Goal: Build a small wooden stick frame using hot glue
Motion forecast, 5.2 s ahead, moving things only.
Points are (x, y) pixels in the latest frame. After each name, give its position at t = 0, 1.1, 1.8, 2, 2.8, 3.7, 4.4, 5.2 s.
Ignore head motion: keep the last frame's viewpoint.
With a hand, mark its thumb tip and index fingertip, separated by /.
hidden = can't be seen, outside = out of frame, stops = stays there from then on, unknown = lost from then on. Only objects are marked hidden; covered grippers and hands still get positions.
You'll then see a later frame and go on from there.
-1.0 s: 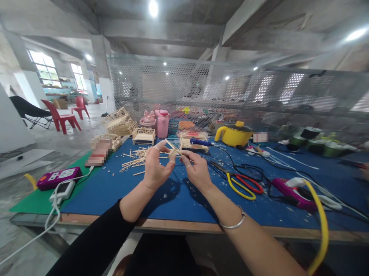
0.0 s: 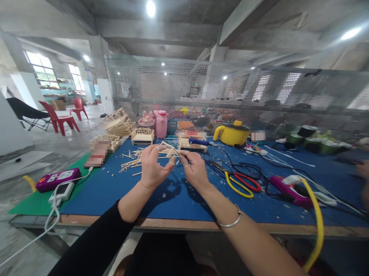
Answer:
left hand: (173, 156)/(167, 148) (169, 154)/(167, 153) (173, 157)/(170, 150) (172, 157)/(169, 151) (170, 155)/(169, 155) stops

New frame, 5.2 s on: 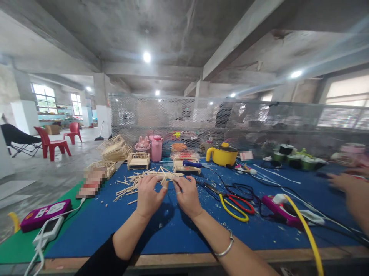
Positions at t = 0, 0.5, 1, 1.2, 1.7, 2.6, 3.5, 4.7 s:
rectangular wooden stick frame: (164, 175) (164, 173) (163, 175) (163, 175) (164, 176) (169, 189) (173, 191) (173, 190)
left hand: (166, 181)/(165, 180) (165, 181)/(164, 181) (164, 180)/(164, 181) (164, 181)/(164, 181) (166, 181)/(164, 178) (151, 177)/(155, 178) (160, 186)/(162, 185) (168, 197)/(177, 198)
right hand: (174, 182)/(169, 179) (173, 183)/(168, 179) (172, 183)/(168, 180) (172, 183)/(168, 181) (173, 181)/(169, 178) (181, 180)/(178, 172) (195, 186)/(195, 184) (186, 206)/(187, 204)

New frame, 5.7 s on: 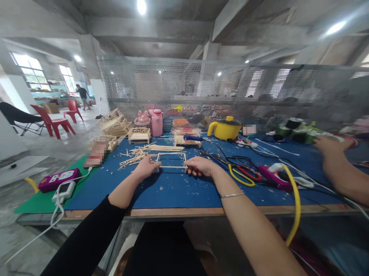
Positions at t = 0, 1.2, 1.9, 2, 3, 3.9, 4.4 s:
right hand: (181, 163)/(187, 171) (169, 160)/(161, 161) (184, 164)/(182, 165) (184, 164)/(183, 165) (186, 165)/(185, 163) (192, 156)/(190, 152) (176, 158)/(178, 153)

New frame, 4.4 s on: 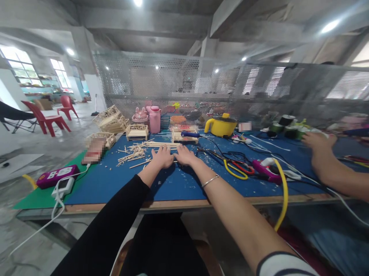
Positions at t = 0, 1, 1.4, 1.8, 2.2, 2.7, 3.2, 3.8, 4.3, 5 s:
thin wooden stick: (139, 165) (139, 165) (139, 165) (139, 165) (144, 163) (151, 161) (149, 160) (151, 140) (169, 147) (176, 158)
left hand: (174, 154)/(171, 148) (171, 150)/(167, 145) (173, 154)/(169, 147) (173, 153)/(168, 147) (153, 137)/(152, 132) (151, 157)/(150, 154) (149, 157)/(147, 154) (151, 145)/(151, 142) (162, 150)/(161, 145) (168, 155)/(168, 148)

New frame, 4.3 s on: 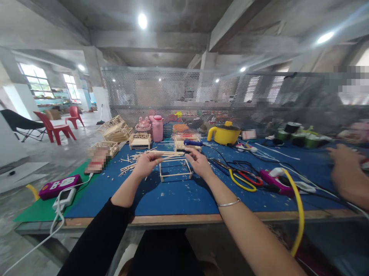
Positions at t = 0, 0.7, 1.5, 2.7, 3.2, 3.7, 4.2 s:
thin wooden stick: (172, 156) (179, 168) (176, 174) (177, 173) stops
left hand: (165, 159)/(164, 154) (171, 164)/(171, 157) (168, 173)/(164, 170) (167, 174)/(162, 165) (165, 171)/(163, 165) (170, 173)/(170, 173) (170, 173)/(170, 176)
right hand: (186, 155)/(185, 153) (190, 167)/(188, 171) (190, 171)/(188, 174) (192, 172)/(189, 173) (191, 172)/(189, 174) (191, 172)/(188, 173) (198, 161)/(193, 162)

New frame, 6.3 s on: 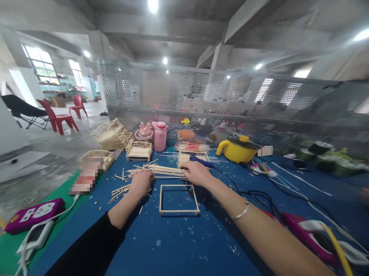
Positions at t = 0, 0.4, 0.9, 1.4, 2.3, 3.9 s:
rectangular wooden stick frame: (179, 199) (179, 199) (179, 199) (178, 201) (166, 187) (194, 171)
thin wooden stick: hidden (162, 173) (179, 201) (196, 180) (203, 185) hidden
left hand: (150, 176)/(152, 179) (149, 174)/(152, 176) (157, 215)/(156, 198) (164, 212)/(163, 194) (178, 191)/(183, 178) (135, 161)/(138, 164)
right hand: (182, 171)/(179, 170) (166, 168)/(166, 165) (199, 203)/(195, 206) (206, 187)/(202, 190) (215, 180)/(209, 173) (208, 179)/(214, 175)

